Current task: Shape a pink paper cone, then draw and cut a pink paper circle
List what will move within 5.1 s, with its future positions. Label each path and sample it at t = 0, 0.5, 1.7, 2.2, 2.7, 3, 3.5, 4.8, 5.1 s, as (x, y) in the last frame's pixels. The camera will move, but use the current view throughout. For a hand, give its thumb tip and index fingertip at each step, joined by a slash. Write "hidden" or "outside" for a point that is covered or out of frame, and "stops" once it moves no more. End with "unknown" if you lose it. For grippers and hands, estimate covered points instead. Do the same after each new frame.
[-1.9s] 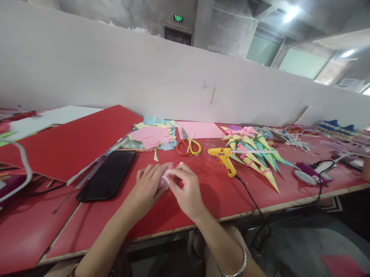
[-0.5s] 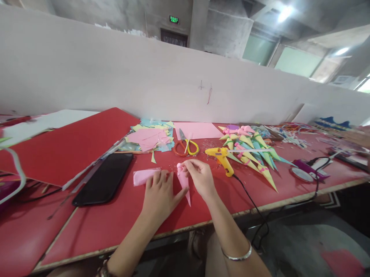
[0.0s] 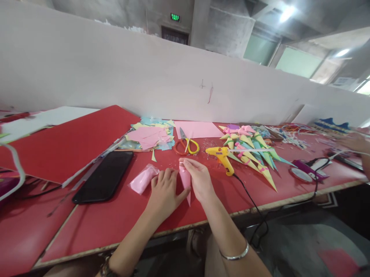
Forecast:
pink paper ice-cream cone: (186, 178) (177, 173) (172, 168) (171, 168) (172, 169) (172, 169) (172, 169) (184, 174) (184, 178)
plastic bag of pink clay: (143, 179) (143, 179) (143, 179) (143, 179) (143, 179) (143, 179) (143, 179) (150, 176) (149, 176)
left hand: (186, 186)/(178, 174) (181, 177)/(176, 166) (176, 175)/(176, 169) (177, 174)/(178, 169) (177, 176)/(178, 176) (177, 176)/(178, 175) (177, 176)/(177, 171) (160, 172)/(157, 168) (151, 182)/(146, 172)
right hand: (185, 161)/(182, 159) (193, 158)/(191, 158) (186, 163)/(184, 161) (180, 167)/(178, 165) (180, 167)/(177, 164) (181, 167)/(177, 165) (182, 167)/(180, 166) (184, 168)/(183, 161) (181, 176)/(187, 156)

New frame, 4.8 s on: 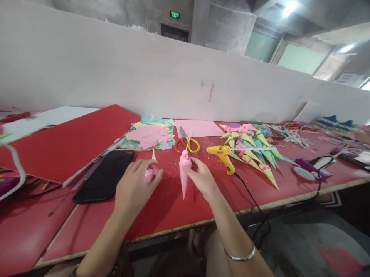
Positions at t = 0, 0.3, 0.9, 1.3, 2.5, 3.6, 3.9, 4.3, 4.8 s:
pink paper ice-cream cone: (184, 173) (184, 177) (182, 179) (182, 179) (182, 179) (172, 176) stops
plastic bag of pink clay: (149, 175) (150, 175) (159, 178) (163, 181) (145, 176) stops
left hand: (160, 171)/(157, 167) (151, 181)/(147, 172) (164, 182)/(167, 170) (169, 184)/(171, 173) (182, 187)/(175, 175) (177, 178)/(174, 167) stops
right hand: (184, 167)/(183, 160) (181, 175)/(187, 155) (167, 177)/(161, 172) (168, 177)/(165, 178) (187, 170)/(180, 166) (186, 163)/(184, 162) (186, 162)/(183, 159) (179, 167)/(175, 167) (175, 168)/(170, 165)

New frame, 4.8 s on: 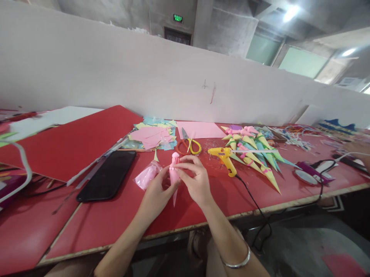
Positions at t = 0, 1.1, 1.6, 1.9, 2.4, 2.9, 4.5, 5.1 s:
pink paper ice-cream cone: (174, 175) (174, 175) (174, 175) (175, 176) (181, 182) (190, 175) (190, 175) (181, 184)
plastic bag of pink clay: (147, 176) (147, 176) (147, 176) (147, 176) (150, 173) (165, 172) (154, 174) (147, 175)
left hand: (180, 177)/(178, 168) (179, 178)/(177, 166) (181, 179)/(177, 166) (180, 180)/(178, 166) (156, 176)/(147, 162) (168, 176)/(168, 163) (153, 176)/(156, 173) (177, 184)/(173, 185)
right hand: (177, 168)/(172, 165) (177, 169)/(181, 159) (176, 170)/(179, 157) (175, 172)/(178, 157) (180, 174)/(182, 167) (180, 169)/(175, 167) (187, 163)/(183, 163) (182, 170)/(179, 174)

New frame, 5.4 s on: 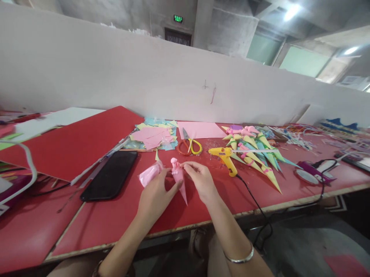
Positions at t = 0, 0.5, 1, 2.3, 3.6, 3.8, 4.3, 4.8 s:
pink paper ice-cream cone: (179, 178) (175, 176) stops
right hand: (185, 166)/(181, 166) (187, 164)/(186, 159) (189, 163)/(189, 161) (187, 163)/(187, 160) (179, 170)/(175, 170) (179, 171)/(177, 169) (180, 171)/(178, 170) (180, 170)/(180, 160)

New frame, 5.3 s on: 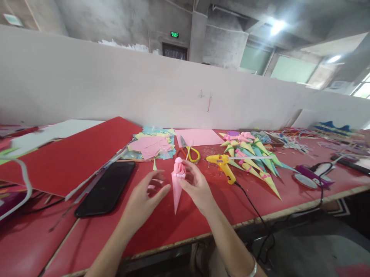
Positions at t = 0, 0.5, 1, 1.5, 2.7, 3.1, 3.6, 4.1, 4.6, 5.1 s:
pink paper ice-cream cone: (177, 183) (185, 190) (190, 189) (190, 189) (190, 189) (182, 189) (177, 185) (172, 183) stops
plastic bag of pink clay: (153, 185) (155, 180) (166, 184) (170, 185) (164, 180) (149, 183) stops
left hand: (168, 184)/(165, 175) (158, 184)/(157, 176) (169, 186)/(169, 173) (172, 189)/(173, 176) (176, 189)/(172, 184) (181, 193)/(174, 183) (181, 190)/(176, 179) (177, 187)/(170, 176) stops
right hand: (179, 179)/(181, 161) (183, 185)/(186, 171) (178, 181)/(172, 177) (174, 182)/(171, 182) (191, 170)/(191, 174) (191, 169)/(191, 173) (189, 170)/(188, 172) (191, 168)/(187, 171) (187, 172)/(189, 168) (187, 171)/(186, 174)

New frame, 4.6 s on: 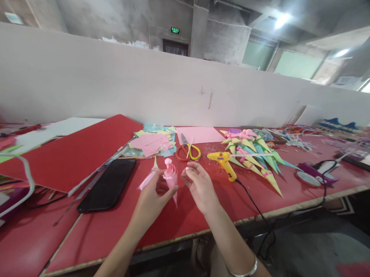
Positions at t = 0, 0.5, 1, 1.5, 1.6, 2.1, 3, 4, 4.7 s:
pink paper ice-cream cone: (172, 180) (172, 180) (173, 180) (172, 180) (173, 179) (173, 181) (174, 182) (182, 185) (177, 193)
plastic bag of pink clay: (148, 180) (148, 180) (148, 180) (148, 180) (148, 180) (148, 180) (148, 180) (153, 178) (166, 183)
left hand: (177, 184)/(170, 173) (177, 185)/(170, 173) (178, 184)/(172, 175) (179, 185)/(173, 176) (179, 185)/(173, 175) (178, 185)/(173, 175) (179, 187)/(172, 172) (158, 184)/(152, 170) (170, 187)/(169, 175)
right hand: (187, 170)/(189, 165) (187, 168)/(186, 172) (187, 168)/(185, 166) (180, 174)/(175, 172) (179, 175)/(174, 172) (178, 176)/(174, 171) (177, 176)/(176, 165) (179, 178)/(186, 165) (177, 178)/(171, 175)

